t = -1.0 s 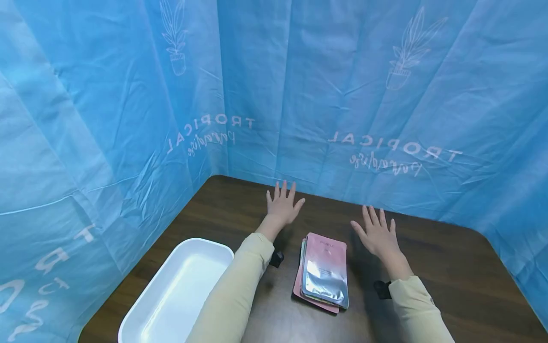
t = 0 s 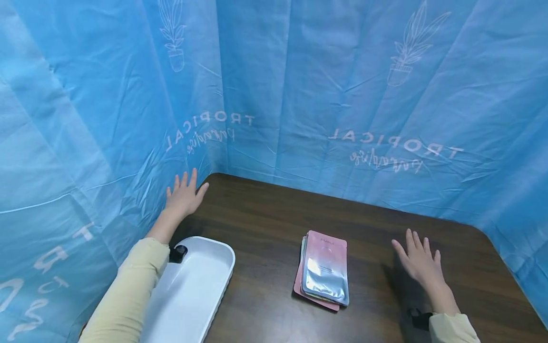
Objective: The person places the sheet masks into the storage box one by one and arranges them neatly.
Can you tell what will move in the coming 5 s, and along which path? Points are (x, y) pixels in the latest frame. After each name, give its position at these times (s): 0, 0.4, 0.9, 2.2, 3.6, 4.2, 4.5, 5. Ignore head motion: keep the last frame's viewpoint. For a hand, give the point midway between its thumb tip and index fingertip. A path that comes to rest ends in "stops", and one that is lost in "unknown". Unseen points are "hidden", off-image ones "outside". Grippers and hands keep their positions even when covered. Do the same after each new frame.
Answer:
white plastic storage box: (180, 294) (180, 294) hidden (189, 292) (204, 298) stops
pink and silver sheet mask packet: (326, 267) (326, 267) (326, 267) (339, 260) (217, 292) (209, 299) (214, 295) (214, 295)
left hand: (201, 177) (182, 226) unknown
right hand: (404, 236) (396, 249) (363, 267) (358, 260) (231, 279) (242, 285) (289, 265) (346, 266)

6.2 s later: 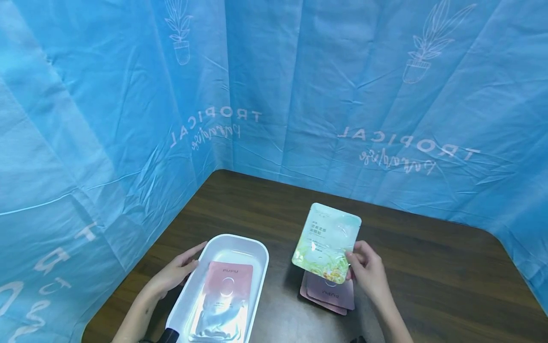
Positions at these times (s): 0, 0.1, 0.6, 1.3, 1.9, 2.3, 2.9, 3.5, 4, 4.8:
green floral sheet mask packet: (327, 242) (306, 245) (230, 286) (219, 306) stops
pink and silver sheet mask packet: (331, 291) (331, 291) (331, 291) (331, 291) (331, 291) (331, 291) (331, 291) (345, 272) (337, 246) (233, 302)
right hand: (347, 253) (327, 256) (252, 285) (242, 302) (247, 295) (269, 271) (358, 275) (359, 274) (344, 249) (248, 293)

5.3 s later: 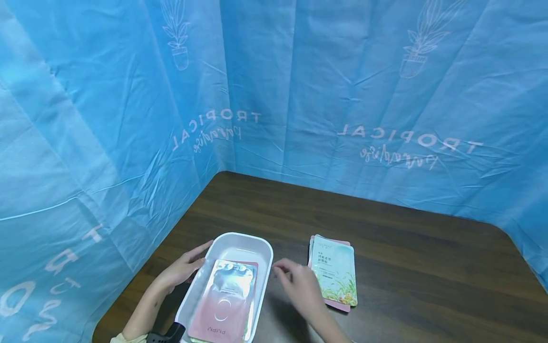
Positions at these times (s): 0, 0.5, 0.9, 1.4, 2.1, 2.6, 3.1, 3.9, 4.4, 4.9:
green floral sheet mask packet: (334, 271) (334, 271) (334, 271) (334, 271) (332, 247) (242, 281) (230, 291) (219, 300) stops
pink and silver sheet mask packet: hidden hidden hidden hidden (325, 278) (325, 278) (325, 278) (325, 278) (325, 273) (315, 271)
right hand: (275, 270) (360, 257) (355, 275) (355, 274) (349, 248) (265, 276) (250, 289) (324, 256) (346, 275) (338, 274)

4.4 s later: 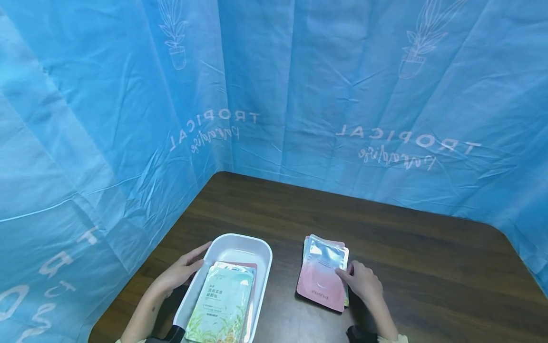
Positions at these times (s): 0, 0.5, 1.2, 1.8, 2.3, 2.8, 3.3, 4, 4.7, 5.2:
pink and silver sheet mask packet: (324, 274) (313, 273) (310, 271) (321, 264) (289, 251) (229, 299) (226, 305) stops
green floral sheet mask packet: hidden hidden hidden (299, 278) (299, 278) (299, 278) (299, 278) (308, 266) (331, 257) (323, 235)
right hand: (344, 276) (336, 275) (330, 266) (342, 258) (315, 245) (251, 284) (294, 257) (323, 273) (352, 257) (343, 237)

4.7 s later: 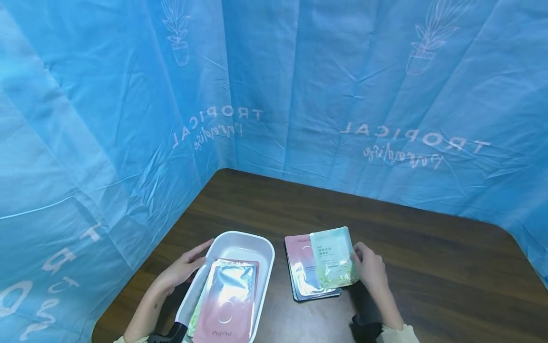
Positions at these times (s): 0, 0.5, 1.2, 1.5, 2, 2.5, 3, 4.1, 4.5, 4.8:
green floral sheet mask packet: (334, 257) (326, 235) (230, 296) (224, 302) stops
pink and silver sheet mask packet: (304, 267) (304, 267) (304, 267) (304, 267) (304, 267) (309, 264) (318, 259) (288, 252) (241, 281) (228, 296)
right hand: (355, 257) (346, 237) (247, 296) (248, 298) (327, 257) (320, 270) (332, 265) (313, 256) (264, 280) (252, 293)

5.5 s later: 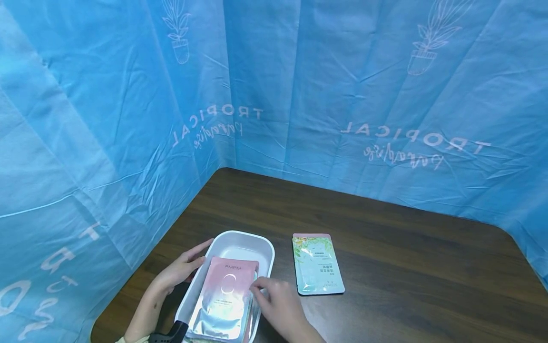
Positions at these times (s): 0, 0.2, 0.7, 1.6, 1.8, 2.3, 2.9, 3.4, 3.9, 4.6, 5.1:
green floral sheet mask packet: (317, 265) (317, 265) (316, 265) (327, 262) (342, 261) (333, 234) (242, 284) (225, 299) stops
pink and silver sheet mask packet: hidden hidden hidden hidden (328, 262) (328, 262) (328, 262) (328, 262) (328, 262) (326, 261) (338, 267)
right hand: (254, 288) (293, 255) (331, 264) (347, 262) (363, 257) (355, 233) (264, 271) (248, 286) (311, 254) (340, 262) (360, 264)

